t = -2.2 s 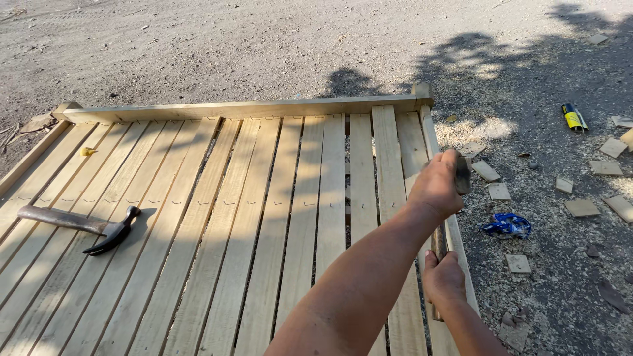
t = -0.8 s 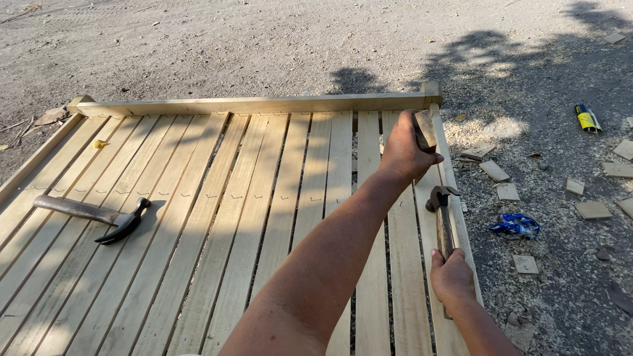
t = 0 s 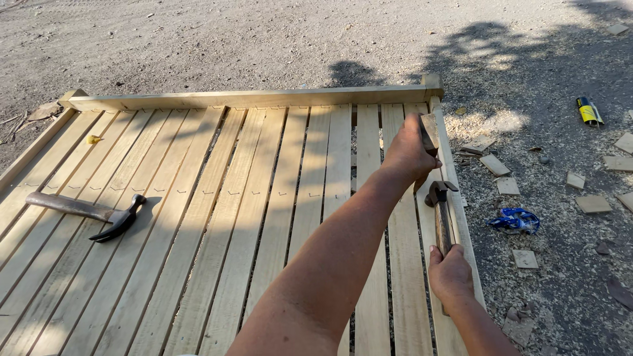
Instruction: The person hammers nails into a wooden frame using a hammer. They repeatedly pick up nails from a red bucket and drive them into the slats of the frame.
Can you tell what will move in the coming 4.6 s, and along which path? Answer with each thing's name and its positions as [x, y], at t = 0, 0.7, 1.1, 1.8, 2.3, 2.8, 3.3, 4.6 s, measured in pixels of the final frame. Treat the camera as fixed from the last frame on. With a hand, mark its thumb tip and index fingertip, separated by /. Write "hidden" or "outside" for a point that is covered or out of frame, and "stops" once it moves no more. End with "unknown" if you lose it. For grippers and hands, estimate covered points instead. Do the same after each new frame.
claw hammer with dark brown wooden handle: [443, 224] [437, 231] [424, 216] [414, 219] [425, 211] [422, 212] [414, 223] [422, 210]
left hand: [444, 165]/[424, 127] [439, 161]/[416, 119] [439, 158]/[418, 116] [440, 160]/[417, 117] [442, 161]/[417, 119] [444, 162]/[416, 122] [441, 163]/[414, 116] [436, 165]/[408, 115]
right hand: [434, 248]/[452, 256] [427, 252]/[436, 267] [416, 242]/[428, 248] [411, 240]/[425, 249] [423, 238]/[437, 245] [420, 239]/[433, 245] [411, 250]/[426, 256] [418, 243]/[432, 248]

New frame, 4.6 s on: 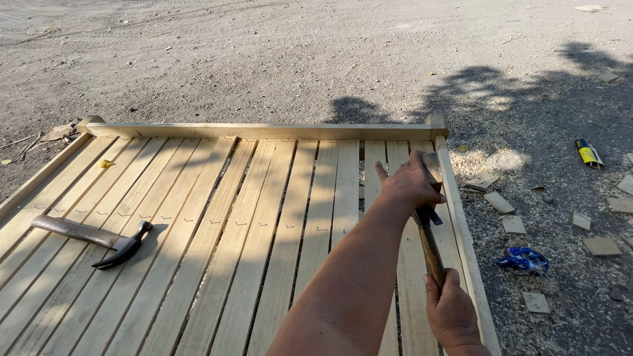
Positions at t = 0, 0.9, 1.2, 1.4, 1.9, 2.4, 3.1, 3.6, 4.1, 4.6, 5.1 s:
claw hammer with dark brown wooden handle: [430, 248] [429, 252] [425, 255] [428, 244] [428, 246] [426, 259] [441, 249] [451, 224] [428, 263] [455, 185] [445, 187]
pointed wooden wedge block: [433, 174] [431, 177] [431, 177] [430, 174] [430, 174] [431, 179] [397, 166] [393, 175] stops
left hand: [445, 205]/[416, 155] [442, 204]/[414, 154] [444, 202]/[414, 154] [443, 202]/[414, 154] [443, 202]/[413, 154] [444, 204]/[417, 160] [415, 186]/[390, 147] [409, 196]/[387, 157] [406, 200]/[391, 161] [408, 194]/[393, 153] [408, 198]/[392, 156]
right hand: [427, 283]/[440, 288] [430, 282]/[443, 290] [428, 281]/[442, 291] [427, 277]/[442, 284] [427, 281]/[442, 288] [428, 285]/[442, 294] [436, 275]/[447, 286] [436, 253]/[447, 258] [422, 288]/[434, 303] [444, 220]/[448, 235] [440, 221]/[447, 236]

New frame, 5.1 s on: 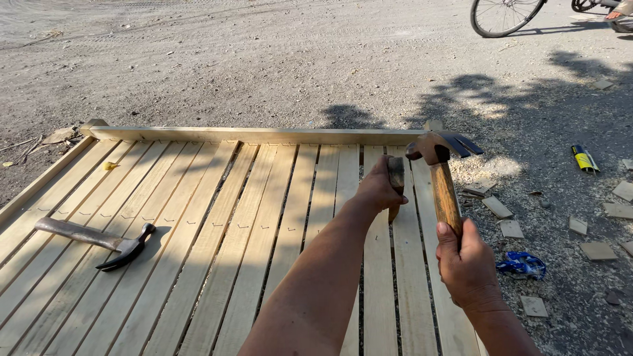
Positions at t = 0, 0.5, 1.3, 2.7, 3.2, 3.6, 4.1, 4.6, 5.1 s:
claw hammer with dark brown wooden handle: [444, 192] [432, 254] [428, 206] [405, 261] [404, 261] [405, 261] [410, 265] [412, 267] [406, 267]
pointed wooden wedge block: [396, 183] [397, 181] [397, 183] [399, 166] [399, 165] [397, 160] [401, 166] [400, 171] [393, 171]
left hand: [408, 202]/[392, 161] [408, 202]/[392, 159] [407, 205]/[393, 164] [395, 178]/[403, 156] [391, 184]/[402, 157] [395, 180]/[403, 157] [395, 187]/[407, 162] [397, 191]/[407, 165] [391, 183]/[401, 168]
right hand: [439, 225]/[446, 239] [428, 282]/[438, 298] [421, 234]/[433, 239] [409, 282]/[423, 294] [408, 286]/[423, 293] [409, 285]/[423, 296] [412, 289]/[426, 300] [412, 289]/[427, 299] [406, 291]/[421, 299]

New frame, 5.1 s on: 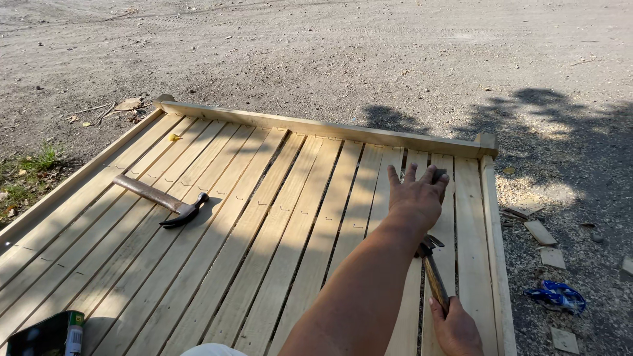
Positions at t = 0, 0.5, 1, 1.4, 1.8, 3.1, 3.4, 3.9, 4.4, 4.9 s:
claw hammer with dark brown wooden handle: [434, 275] [433, 280] [435, 280] [435, 271] [432, 269] [430, 266] [434, 253] [428, 263] [424, 265] [423, 270]
left hand: [435, 190]/[447, 177] [433, 196]/[449, 177] [441, 191]/[448, 176] [434, 188]/[448, 172] [443, 182]/[444, 172] [437, 186]/[445, 173] [434, 188]/[446, 170] [432, 186]/[443, 171] [432, 186]/[438, 177] [432, 208]/[441, 181]
right hand: [432, 299]/[446, 310] [431, 308]/[445, 316] [432, 309]/[447, 314] [430, 295]/[444, 303] [424, 286]/[435, 296] [424, 285]/[438, 295] [429, 277]/[443, 285] [423, 284]/[437, 292] [419, 290]/[432, 298] [418, 292]/[433, 299]

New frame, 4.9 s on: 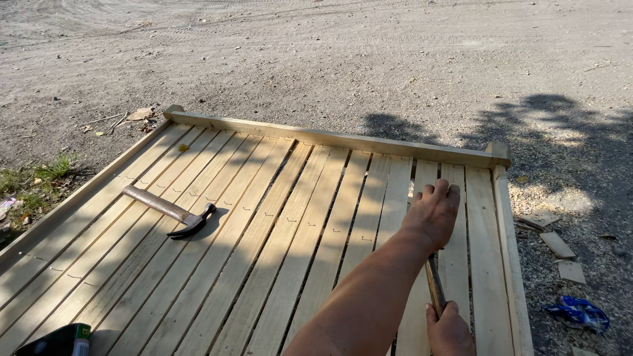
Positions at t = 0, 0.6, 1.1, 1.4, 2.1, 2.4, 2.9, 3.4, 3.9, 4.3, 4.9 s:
claw hammer with dark brown wooden handle: [434, 283] [433, 279] [436, 278] [436, 278] [433, 274] [434, 275] [433, 220] [419, 207] [423, 208] [416, 218] [426, 212]
pointed wooden wedge block: [447, 192] [402, 166] [390, 187] [390, 188] [389, 194] [391, 196] [377, 195] [378, 196] [387, 198] stops
left hand: [442, 220]/[451, 192] [402, 183]/[398, 155] [385, 202]/[390, 176] [386, 209]/[389, 178] [399, 215]/[391, 173] [399, 216]/[395, 174] [385, 207]/[379, 165] [386, 208]/[380, 170] [396, 211]/[391, 173] [401, 213]/[393, 177] [394, 213]/[389, 175]
right hand: [429, 307]/[446, 314] [430, 306]/[443, 316] [430, 303]/[447, 312] [432, 305]/[446, 316] [425, 298]/[436, 313] [425, 299]/[437, 316] [419, 244]/[426, 259] [413, 239]/[427, 255] [418, 240]/[432, 254] [411, 243]/[426, 256] [419, 238]/[435, 253]

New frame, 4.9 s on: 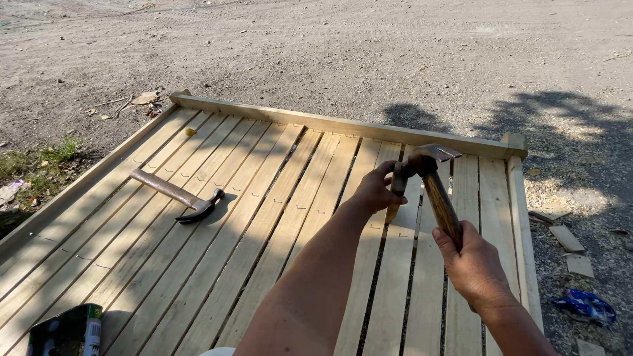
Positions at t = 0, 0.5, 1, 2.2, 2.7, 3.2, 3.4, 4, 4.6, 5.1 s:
claw hammer with dark brown wooden handle: [441, 202] [432, 205] [443, 204] [439, 254] [430, 198] [427, 180] [415, 196] [445, 208] [433, 196] [447, 183]
pointed wooden wedge block: [397, 190] [393, 192] [392, 191] [392, 181] [385, 189] [381, 191] [374, 191] [405, 182] [396, 192] [399, 190]
left hand: [406, 203]/[401, 164] [401, 204]/[398, 166] [403, 205]/[395, 164] [399, 184]/[387, 169] [392, 190]/[386, 180] [389, 192]/[381, 186] [375, 188]/[371, 182] [410, 197]/[402, 164] [409, 207]/[392, 174] [405, 211]/[400, 170]
right hand: [434, 228]/[448, 243] [424, 230]/[438, 245] [434, 233]/[444, 250] [429, 276]/[438, 294] [421, 231]/[437, 236] [416, 211]/[432, 214] [409, 225]/[426, 233] [430, 238]/[444, 251] [428, 226]/[442, 233] [434, 217]/[449, 227]

